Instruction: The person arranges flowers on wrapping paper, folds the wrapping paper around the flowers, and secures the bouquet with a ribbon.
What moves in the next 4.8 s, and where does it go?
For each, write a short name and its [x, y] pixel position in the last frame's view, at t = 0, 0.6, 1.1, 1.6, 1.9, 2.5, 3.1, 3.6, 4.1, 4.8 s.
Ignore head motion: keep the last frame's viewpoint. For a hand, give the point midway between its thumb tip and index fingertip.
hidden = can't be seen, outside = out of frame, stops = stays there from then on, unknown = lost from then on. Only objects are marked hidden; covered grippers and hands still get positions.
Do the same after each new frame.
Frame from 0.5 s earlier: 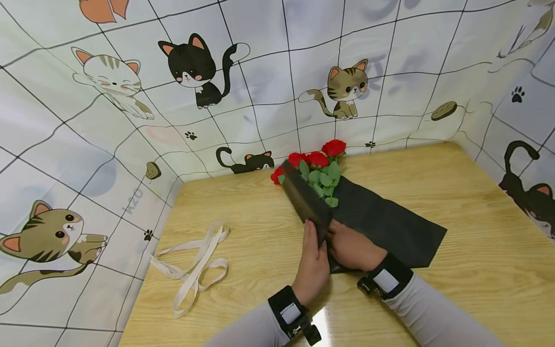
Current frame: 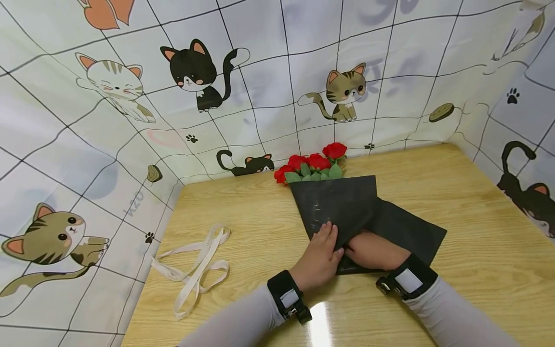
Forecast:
black wrapping paper: [351, 214] [356, 224] [356, 226] [356, 221] [360, 228] stops
left hand: [343, 238] [347, 256] [355, 256] [363, 256] [360, 255] [361, 256] [359, 252] [336, 238] [309, 213] [293, 193]
right hand: [342, 240] [380, 245] [382, 239] [368, 237] [345, 272] [382, 262] [360, 272] stops

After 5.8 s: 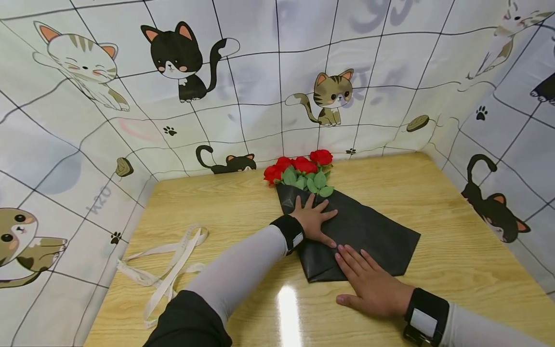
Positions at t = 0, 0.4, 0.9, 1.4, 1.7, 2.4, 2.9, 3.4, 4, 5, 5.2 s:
black wrapping paper: [345, 229] [345, 229] [345, 229] [345, 229] [344, 231] [334, 224] [336, 225] [336, 226] [305, 216] [297, 224] [295, 224]
left hand: [340, 228] [334, 252] [333, 258] [332, 258] unknown
right hand: [339, 277] [339, 277] [362, 247] [425, 229] [402, 232] [344, 256] [362, 240] [352, 244] [320, 234] [299, 267] [297, 278]

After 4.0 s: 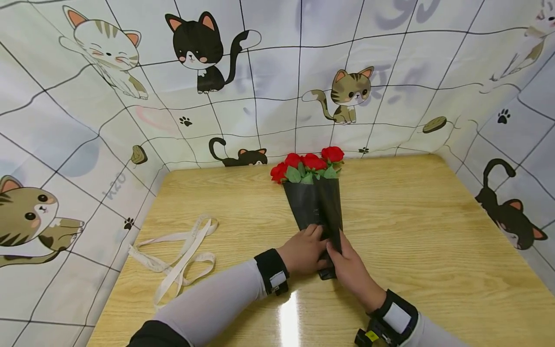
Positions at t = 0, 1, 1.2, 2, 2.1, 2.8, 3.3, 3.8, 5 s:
black wrapping paper: [318, 212] [309, 219] stops
left hand: [334, 253] [272, 221] [275, 205] [350, 246] [348, 244] [341, 218] [340, 197] [341, 197] unknown
right hand: [332, 231] [310, 263] [307, 273] [308, 280] [308, 280] [308, 277] [306, 281] stops

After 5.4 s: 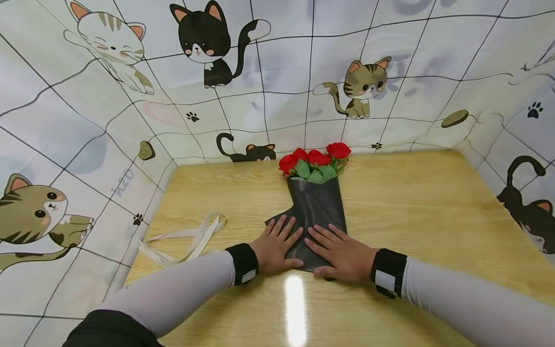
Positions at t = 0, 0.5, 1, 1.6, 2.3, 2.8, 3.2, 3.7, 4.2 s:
left hand: [307, 246] [304, 246] [302, 244] [295, 241] [309, 236] stops
right hand: [313, 257] [299, 223] [287, 200] [285, 196] [308, 235] [308, 246] [301, 218] [299, 211] [304, 216]

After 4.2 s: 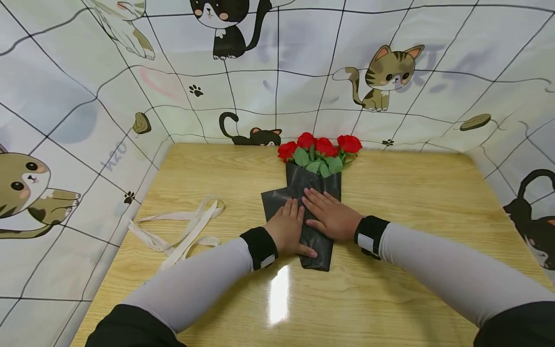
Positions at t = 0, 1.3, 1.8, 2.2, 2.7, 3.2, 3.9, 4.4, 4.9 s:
right hand: [309, 211] [326, 253] [329, 206] [337, 187] [332, 218] [332, 268] [324, 278] [315, 275] unknown

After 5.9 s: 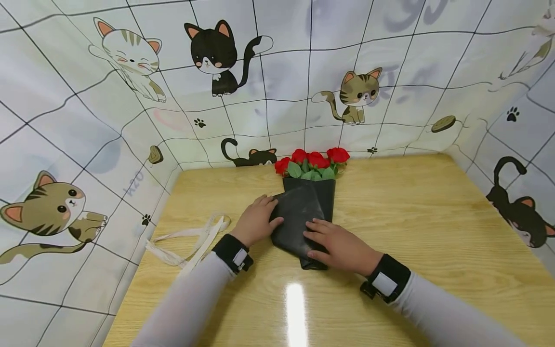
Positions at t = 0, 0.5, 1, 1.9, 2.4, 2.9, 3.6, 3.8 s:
black wrapping paper: [305, 217] [306, 219] [320, 218] [396, 210] stops
bunch of red roses: [311, 164] [311, 165] [323, 165] [397, 159] stops
cream ribbon: [196, 245] [196, 247] [197, 246] [211, 241] [211, 240] [227, 233] [316, 258] [317, 263]
left hand: [283, 209] [219, 226] [212, 243] [220, 242] [213, 244] [230, 234] [315, 261] [316, 266]
right hand: [310, 245] [296, 239] [310, 239] [386, 231] [387, 228] [391, 214] [328, 255] [326, 265]

